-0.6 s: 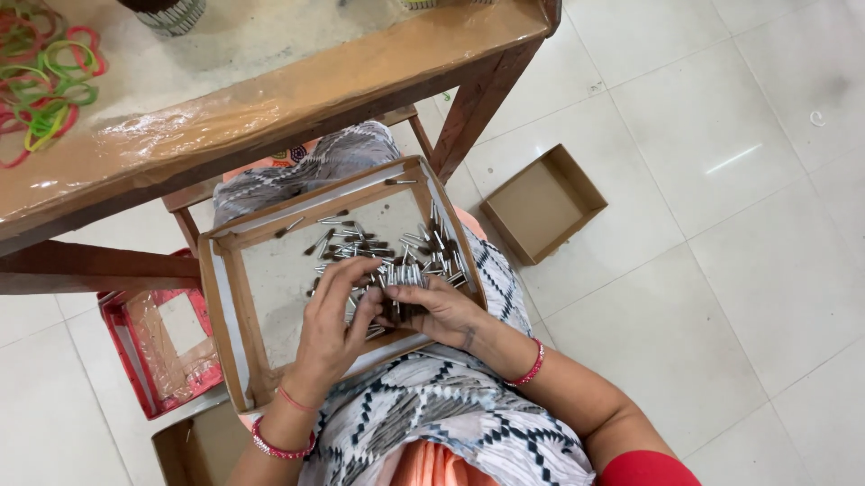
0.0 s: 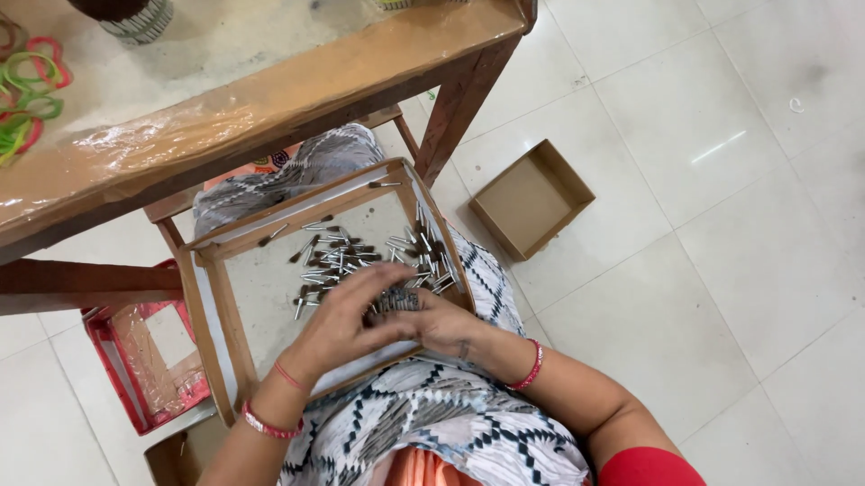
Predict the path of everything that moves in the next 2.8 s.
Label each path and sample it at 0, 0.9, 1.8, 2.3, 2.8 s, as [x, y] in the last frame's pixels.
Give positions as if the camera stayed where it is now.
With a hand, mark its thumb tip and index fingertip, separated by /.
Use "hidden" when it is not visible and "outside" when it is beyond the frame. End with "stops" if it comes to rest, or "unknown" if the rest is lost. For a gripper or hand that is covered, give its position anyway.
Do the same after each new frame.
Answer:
bundle of metal-ferrule brush heads: [396, 300] [415, 285] [390, 330] [394, 326] [407, 279]
left hand: [407, 325]/[412, 277] [409, 236]/[402, 226] [415, 276]/[441, 268] [408, 275]/[425, 263] [384, 296]/[381, 277]
right hand: [387, 323]/[374, 312] [406, 291]/[400, 289] [376, 348]/[373, 354] [380, 342]/[376, 347] [395, 285]/[386, 279]

